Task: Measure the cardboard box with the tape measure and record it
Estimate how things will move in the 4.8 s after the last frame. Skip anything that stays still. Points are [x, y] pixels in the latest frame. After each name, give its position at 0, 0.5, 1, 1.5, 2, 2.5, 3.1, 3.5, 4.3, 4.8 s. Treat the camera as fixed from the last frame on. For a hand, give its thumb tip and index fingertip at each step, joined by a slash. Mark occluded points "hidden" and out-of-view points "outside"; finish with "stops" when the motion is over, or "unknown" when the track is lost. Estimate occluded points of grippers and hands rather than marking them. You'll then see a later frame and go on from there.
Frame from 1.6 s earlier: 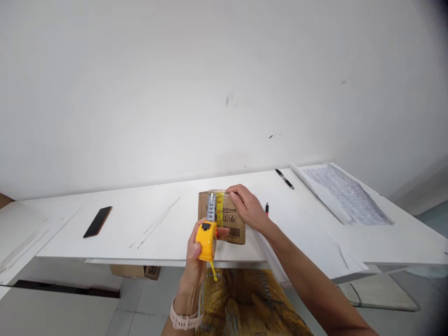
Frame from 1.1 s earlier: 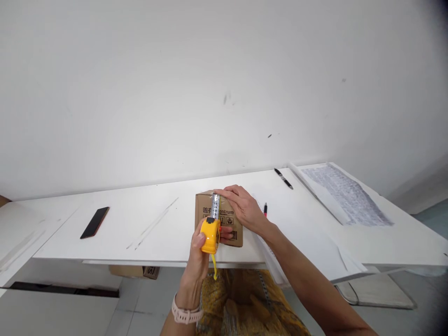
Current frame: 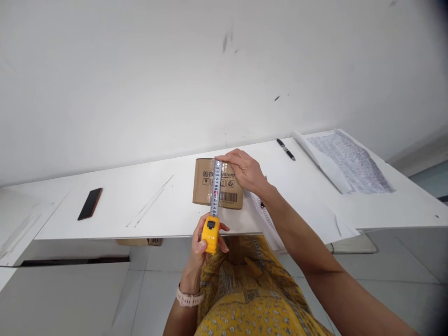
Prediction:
yellow tape measure: [211, 233] [178, 258] [234, 262] [198, 189] [206, 182] stops
cardboard box with yellow tape: [218, 183] [206, 186] stops
red and black pen: [262, 202] [262, 202] [262, 202] [277, 186] [296, 180] [308, 184] [299, 183] stops
left hand: [208, 241]/[217, 219] [165, 282]/[185, 236] [245, 277]/[240, 239] [217, 194]/[194, 170] [227, 191]/[217, 170] [273, 219]/[275, 209] [279, 220]/[276, 207] stops
right hand: [231, 159]/[215, 159] [212, 206]/[200, 203] [257, 224]/[244, 221] [279, 179]/[263, 177] [283, 180]/[282, 183] [275, 189]/[281, 190] [276, 190]/[285, 196] stops

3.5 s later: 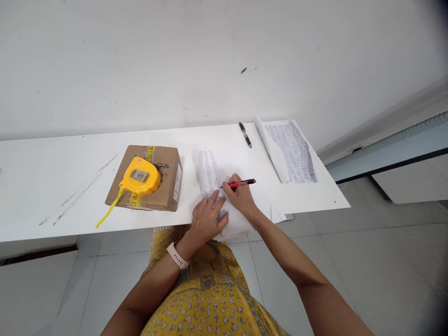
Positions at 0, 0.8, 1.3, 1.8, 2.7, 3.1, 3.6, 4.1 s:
yellow tape measure: [141, 176] [141, 176] [141, 176] [141, 176] [141, 176] [141, 176] [141, 180] [144, 257]
red and black pen: [239, 184] [239, 183] [239, 183] [241, 183] [241, 182] [245, 182] [215, 199] [215, 199]
left hand: [224, 212]/[224, 199] [224, 212]/[224, 199] [224, 212]/[225, 199] [224, 212]/[224, 200] [224, 212]/[224, 199] [224, 213]/[225, 201] [148, 191]/[123, 167] [123, 313]/[136, 226]
right hand: [224, 183]/[230, 188] [224, 183]/[231, 188] [225, 183]/[232, 188] [226, 182]/[233, 187] [227, 181]/[233, 187] [231, 179]/[234, 185] [237, 181]/[230, 170] [159, 240]/[157, 235]

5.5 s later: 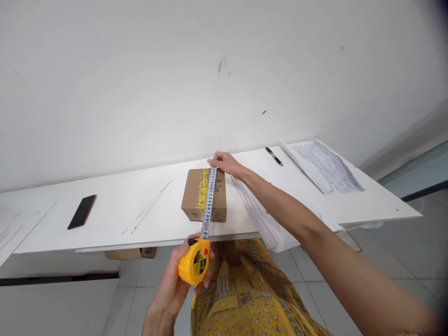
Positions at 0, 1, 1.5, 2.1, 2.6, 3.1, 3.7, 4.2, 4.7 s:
yellow tape measure: [195, 261] [169, 195] [170, 198] [191, 276] [185, 225] [189, 185] [195, 176] [202, 201] [203, 203]
cardboard box with yellow tape: [204, 194] [204, 194] [204, 194] [204, 194] [200, 188] [201, 178] [200, 176] [200, 171] [201, 171]
left hand: [190, 243]/[205, 238] [175, 183]/[184, 189] [174, 187]/[184, 194] [181, 272]/[203, 249] [173, 215]/[191, 206] [182, 172]/[197, 175] [190, 161]/[203, 166] [199, 191]/[203, 188] [201, 196]/[204, 193]
right hand: [206, 162]/[216, 164] [221, 200]/[222, 197] [221, 200]/[224, 198] [224, 218]/[218, 211] [204, 198]/[201, 190] [205, 164]/[202, 165] [206, 157]/[192, 157] [206, 150]/[193, 152] [206, 151]/[193, 151]

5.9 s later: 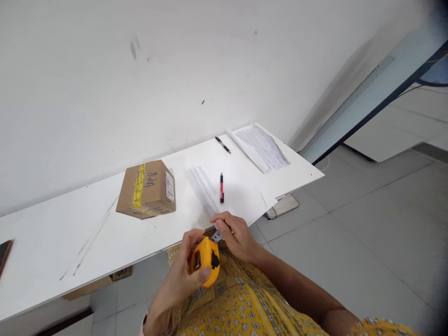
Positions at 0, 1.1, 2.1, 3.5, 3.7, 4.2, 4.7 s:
yellow tape measure: [206, 261] [206, 185] stops
red and black pen: [222, 189] [241, 179] [280, 192] [235, 183] [234, 178] [234, 186] [234, 187]
left hand: [209, 267]/[204, 236] [216, 205]/[206, 185] [227, 232]/[223, 214] [228, 223]/[226, 208] [234, 222]/[227, 208] [239, 221]/[229, 204] [239, 221]/[229, 205]
right hand: [219, 221]/[209, 223] [242, 175]/[233, 171] [268, 187]/[264, 187] [218, 181]/[218, 184] [220, 184]/[223, 188] [220, 191]/[228, 194] [220, 192]/[228, 194]

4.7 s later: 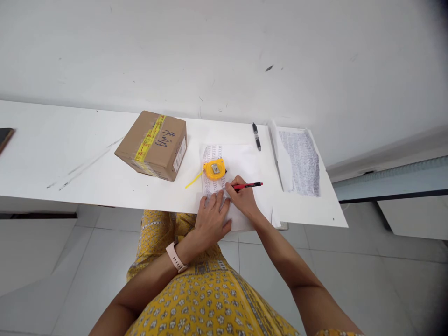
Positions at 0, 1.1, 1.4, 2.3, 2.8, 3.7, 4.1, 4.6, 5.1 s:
yellow tape measure: [215, 169] [215, 169] [215, 169] [215, 169] [215, 169] [208, 169] [144, 218] [129, 241] [64, 184]
red and black pen: [244, 186] [245, 185] [245, 185] [247, 185] [249, 184] [233, 196] stops
left hand: [230, 219]/[228, 199] [230, 219]/[228, 199] [230, 219]/[228, 199] [230, 219]/[228, 199] [230, 219]/[229, 200] [173, 211]/[173, 197] [132, 216]/[148, 193] [105, 247]/[139, 208] [56, 187]/[80, 165]
right hand: [226, 183]/[233, 189] [228, 182]/[235, 189] [229, 182]/[236, 189] [230, 181]/[236, 188] [232, 180]/[237, 187] [204, 177]/[210, 157] [159, 236]/[158, 195] [129, 257]/[142, 208] [167, 162]/[171, 145]

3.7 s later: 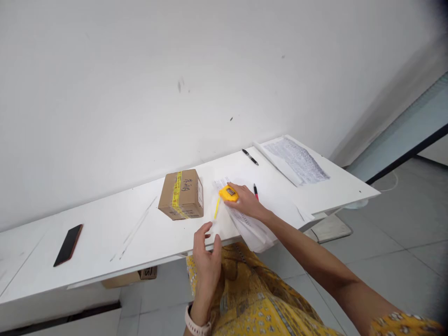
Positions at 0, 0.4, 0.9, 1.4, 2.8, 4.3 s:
yellow tape measure: [228, 194] [197, 241] [194, 255] [143, 233] [206, 278] [214, 278]
left hand: [215, 234]/[211, 223] [190, 239]/[193, 224] [182, 260]/[191, 236] [142, 234]/[146, 220] [218, 294]/[215, 242] [207, 268]/[212, 249]
right hand: [228, 202]/[225, 185] [212, 248]/[201, 218] [199, 263]/[194, 232] [198, 197]/[196, 186] [187, 182]/[194, 189] [186, 186]/[191, 189]

